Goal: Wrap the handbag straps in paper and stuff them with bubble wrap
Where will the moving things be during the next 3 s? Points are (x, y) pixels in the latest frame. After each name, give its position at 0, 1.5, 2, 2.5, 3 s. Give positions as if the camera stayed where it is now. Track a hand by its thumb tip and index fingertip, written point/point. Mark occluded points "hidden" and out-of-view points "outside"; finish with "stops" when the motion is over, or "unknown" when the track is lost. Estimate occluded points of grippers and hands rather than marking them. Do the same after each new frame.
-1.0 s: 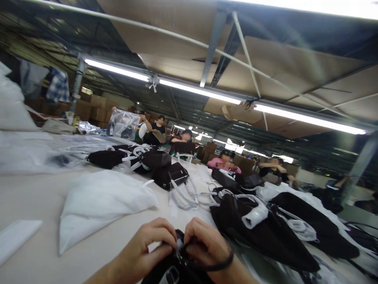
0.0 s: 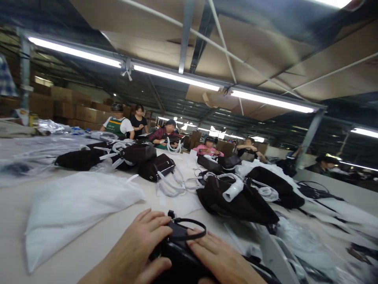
black handbag with wrapped handles: (183, 259) outside (198, 280) (210, 270) (211, 268)
left hand: (170, 264)/(181, 239) (176, 194)/(173, 205) (178, 219)/(183, 211) (189, 195)/(193, 192) (197, 209)/(203, 203)

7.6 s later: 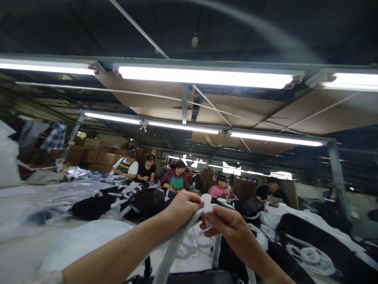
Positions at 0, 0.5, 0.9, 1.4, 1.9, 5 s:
black handbag with wrapped handles: (189, 278) (209, 270) (212, 270) (203, 273) (189, 282) hidden
white paper tie: (206, 204) (207, 192) (202, 194) (202, 200) (198, 201) hidden
left hand: (205, 212)/(208, 214) (202, 191)/(200, 193) (203, 196)/(200, 195) (196, 199)/(199, 202) (191, 196)/(198, 197) unknown
right hand: (204, 214)/(201, 221) (210, 195)/(212, 202) (201, 196)/(203, 205) (199, 196)/(201, 207) (197, 189)/(197, 193) unknown

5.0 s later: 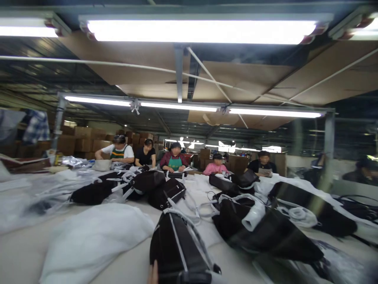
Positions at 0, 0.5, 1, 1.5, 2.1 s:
black handbag with wrapped handles: hidden hidden (193, 269) (186, 275) (187, 264)

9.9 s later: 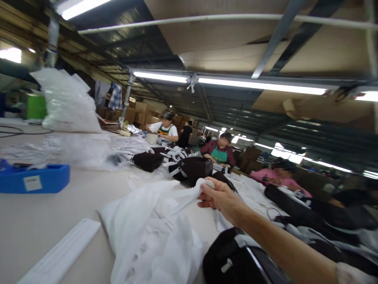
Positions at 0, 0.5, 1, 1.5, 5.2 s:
black handbag with wrapped handles: (242, 260) outside outside outside (240, 278)

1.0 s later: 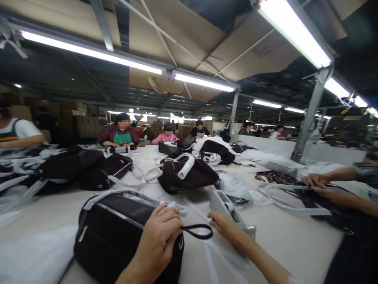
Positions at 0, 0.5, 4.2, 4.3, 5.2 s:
black handbag with wrapped handles: (125, 237) (124, 239) (87, 237) (87, 237) (102, 237)
small white paper piece: hidden hidden hidden outside (81, 195)
left hand: (178, 225)/(183, 234) (185, 217)/(187, 228) unknown
right hand: (211, 225)/(206, 225) (221, 251)/(217, 249) outside outside (72, 193)/(94, 201)

